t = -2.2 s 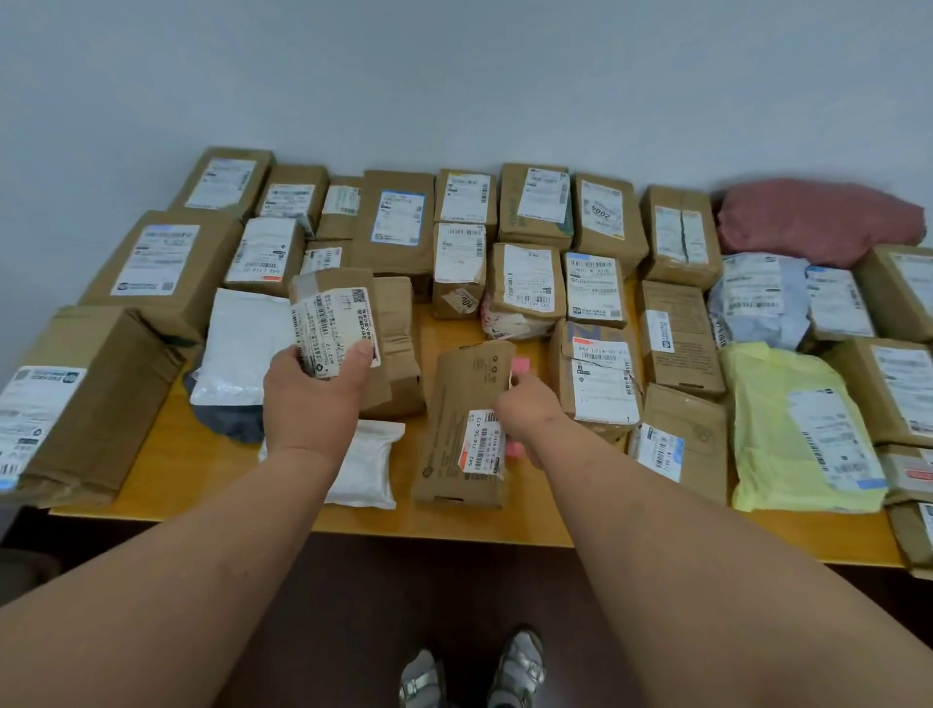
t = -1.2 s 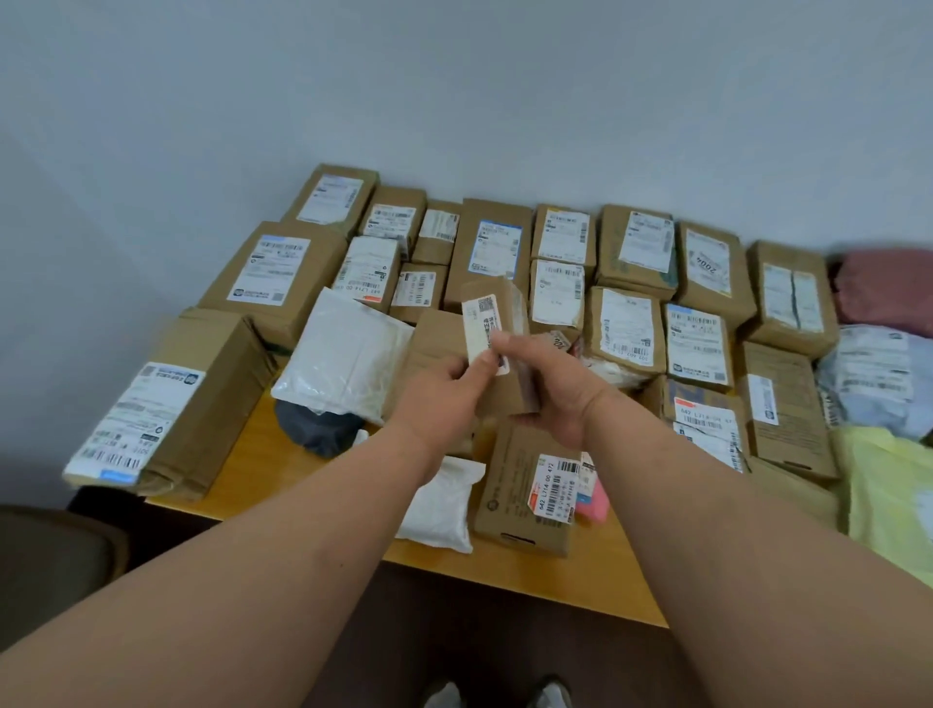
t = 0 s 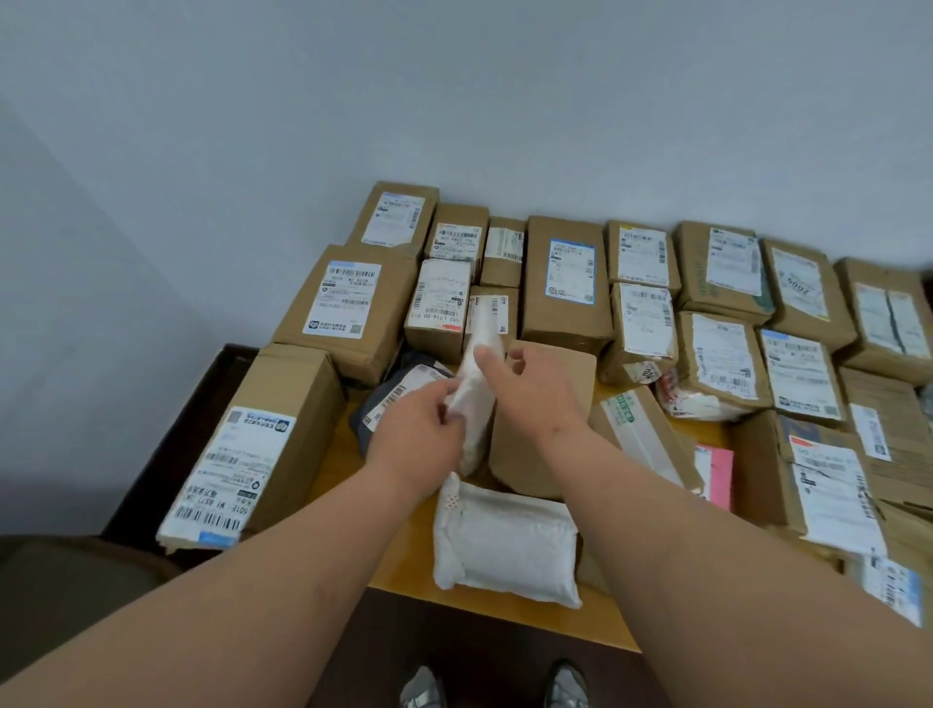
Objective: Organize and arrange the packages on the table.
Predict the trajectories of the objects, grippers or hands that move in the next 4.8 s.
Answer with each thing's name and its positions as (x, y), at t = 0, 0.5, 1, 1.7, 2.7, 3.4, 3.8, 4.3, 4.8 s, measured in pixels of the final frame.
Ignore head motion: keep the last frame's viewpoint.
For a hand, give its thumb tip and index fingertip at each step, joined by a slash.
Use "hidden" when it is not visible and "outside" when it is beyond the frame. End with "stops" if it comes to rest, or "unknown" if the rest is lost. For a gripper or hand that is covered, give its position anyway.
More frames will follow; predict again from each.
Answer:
medium cardboard box with crumpled end: (542, 423) (542, 423) (542, 423) (566, 399) (566, 403) (701, 395) (885, 394) (807, 399) (778, 417)
large white padded mailer: (477, 382) (501, 401) (456, 426) (425, 437) (404, 422) stops
dark gray plastic mailer: (397, 397) (406, 420) (384, 396) (464, 395) stops
taped cardboard box with torn red-striped label: (811, 482) (811, 482) (811, 482) (811, 482) (811, 482) (811, 482) (811, 482) (802, 474) (783, 501)
left hand: (457, 406)/(467, 375) (419, 425)/(406, 413) (385, 446)/(362, 397) (449, 413)/(438, 380) (538, 412)/(510, 369) (695, 383)/(622, 344) (832, 373)/(752, 341) (739, 381)/(696, 363) (710, 393)/(680, 371)
right hand: (478, 347)/(499, 354) (540, 389)/(533, 378) (501, 406)/(493, 404) (535, 392)/(587, 371) (555, 398)/(563, 428) (693, 415)/(674, 421) (920, 436)/(895, 446) (770, 498)/(831, 432) (758, 506)/(813, 459)

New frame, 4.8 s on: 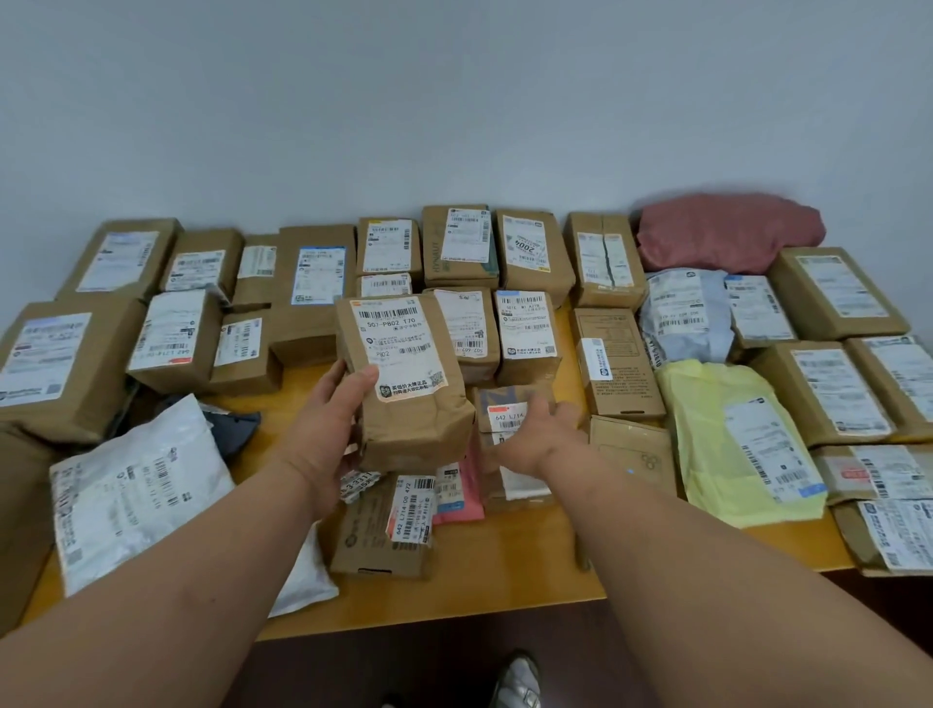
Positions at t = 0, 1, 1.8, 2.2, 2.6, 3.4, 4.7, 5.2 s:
medium cardboard box with crumpled end: (405, 377) (444, 286) (444, 288) (436, 281) (401, 303) (392, 305) (434, 323) (467, 359)
taped cardboard box with torn red-striped label: (513, 442) (517, 457) (517, 457) (517, 457) (535, 449) (562, 388) (543, 372) (557, 371)
small cardboard box with blue-edged label: (525, 330) (532, 327) (540, 318) stops
left hand: (374, 368)/(367, 352) (416, 274)/(407, 280) (415, 279)/(408, 282) (408, 273)/(399, 280) (372, 288)/(362, 295) (361, 290)/(353, 294) (404, 309)/(402, 314) (438, 342)/(432, 342)
right hand: (474, 455)/(533, 398) (537, 357)/(561, 317) (565, 330)/(555, 302) (511, 349)/(525, 345) (542, 405)/(545, 401) (515, 378)/(549, 312) (559, 396)/(553, 328) (581, 487)/(612, 436)

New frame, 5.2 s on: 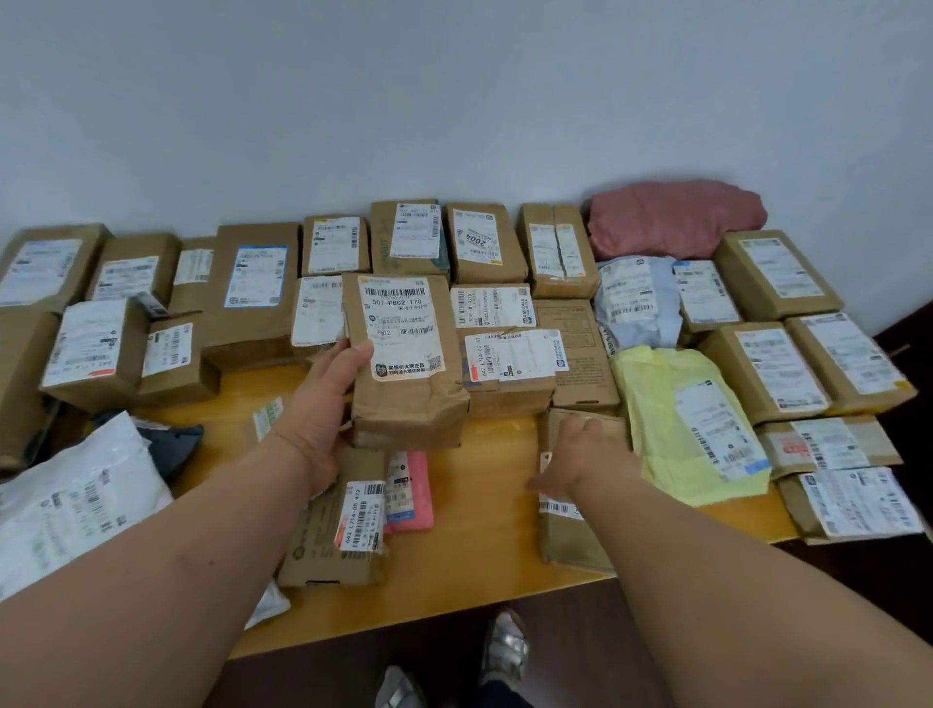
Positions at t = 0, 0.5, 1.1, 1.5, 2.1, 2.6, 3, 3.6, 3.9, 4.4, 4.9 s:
small cardboard box with green-printed tape: (268, 420) (268, 420) (268, 420) (268, 420) (268, 420) (268, 420) (286, 447) (292, 390) (416, 380) (695, 469) (806, 509)
medium cardboard box with crumpled end: (407, 359) (464, 438) (510, 497) (508, 477) (523, 477) (515, 458) stops
left hand: (374, 343)/(375, 343) (436, 435)/(441, 424) (504, 507)/(482, 475) (485, 492)/(488, 476) (491, 477)/(476, 449) (262, 470)/(224, 459) (287, 448)/(269, 454) (278, 400)/(258, 391) (398, 389)/(381, 370) (674, 475)/(656, 457) (818, 465)/(781, 502)
right hand: (535, 480)/(566, 427) (559, 459)/(562, 443) (524, 444)/(522, 440) (531, 480)/(535, 455) (560, 400)/(563, 398) (374, 451)/(377, 452) (345, 437)/(379, 399) (300, 387)/(322, 364) (423, 391)/(460, 350) (734, 470)/(740, 456) (805, 537)/(825, 488)

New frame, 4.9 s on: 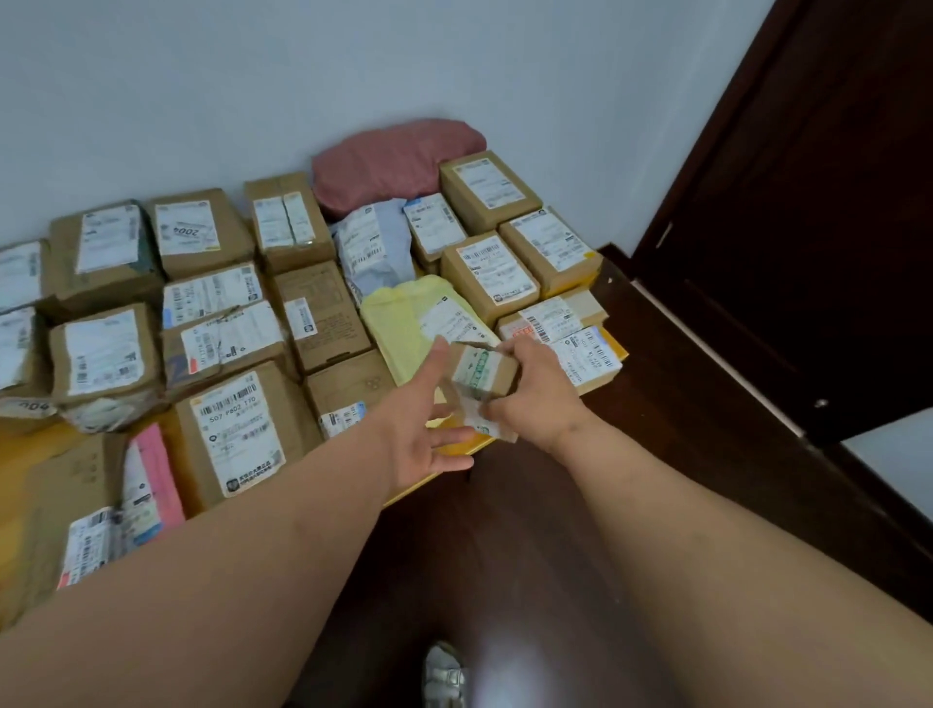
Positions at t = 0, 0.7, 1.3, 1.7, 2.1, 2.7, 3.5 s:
small cardboard box with green-printed tape: (481, 382) (486, 432) (493, 412) (479, 402) (467, 416) stops
flat cardboard box with red-and-white label: (70, 523) (70, 523) (70, 523) (70, 523) (70, 523) (51, 543) outside
left hand: (453, 341)/(467, 384) (449, 434)/(437, 400) (442, 408)/(432, 387) (407, 428)/(411, 409) (341, 396)/(341, 385) (4, 562)/outside outside
right hand: (480, 406)/(489, 360) (524, 421)/(525, 412) (509, 420)/(538, 409) (486, 415)/(487, 408) (448, 395)/(452, 405) (79, 519)/(93, 511) outside/(28, 497)

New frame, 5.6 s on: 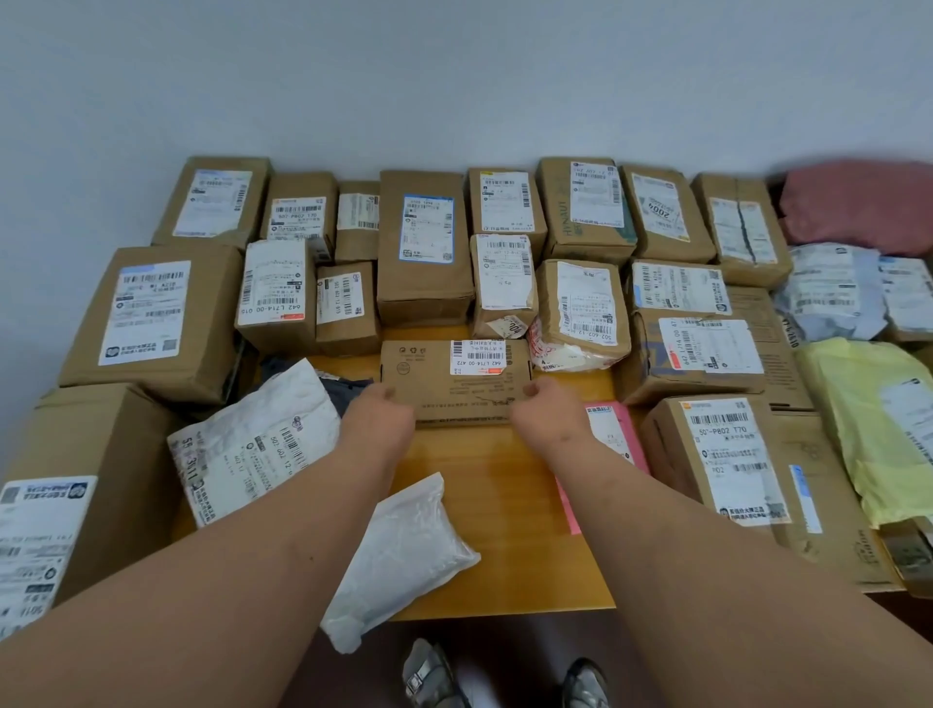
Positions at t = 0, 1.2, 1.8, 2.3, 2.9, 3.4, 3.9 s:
large white padded mailer: (257, 442) (372, 418) (538, 518) (483, 541) (457, 524) stops
small white padded mailer: (397, 558) (397, 558) (389, 557) (367, 536) (384, 505) (361, 563) (377, 537)
dark gray plastic mailer: (338, 391) (338, 391) (338, 391) (338, 391) (338, 391) (284, 424) (298, 426)
left hand: (403, 407)/(394, 383) (294, 415)/(309, 420) (396, 583)/(344, 528) (387, 531)/(321, 519) (365, 523)/(381, 526) (285, 515)/(253, 460) (317, 543)/(299, 490)
right hand: (520, 405)/(521, 390) (409, 411)/(418, 402) (572, 440)/(574, 463) (499, 461)/(492, 424) (370, 484)/(410, 431) (335, 557)/(329, 490) (358, 512)/(376, 463)

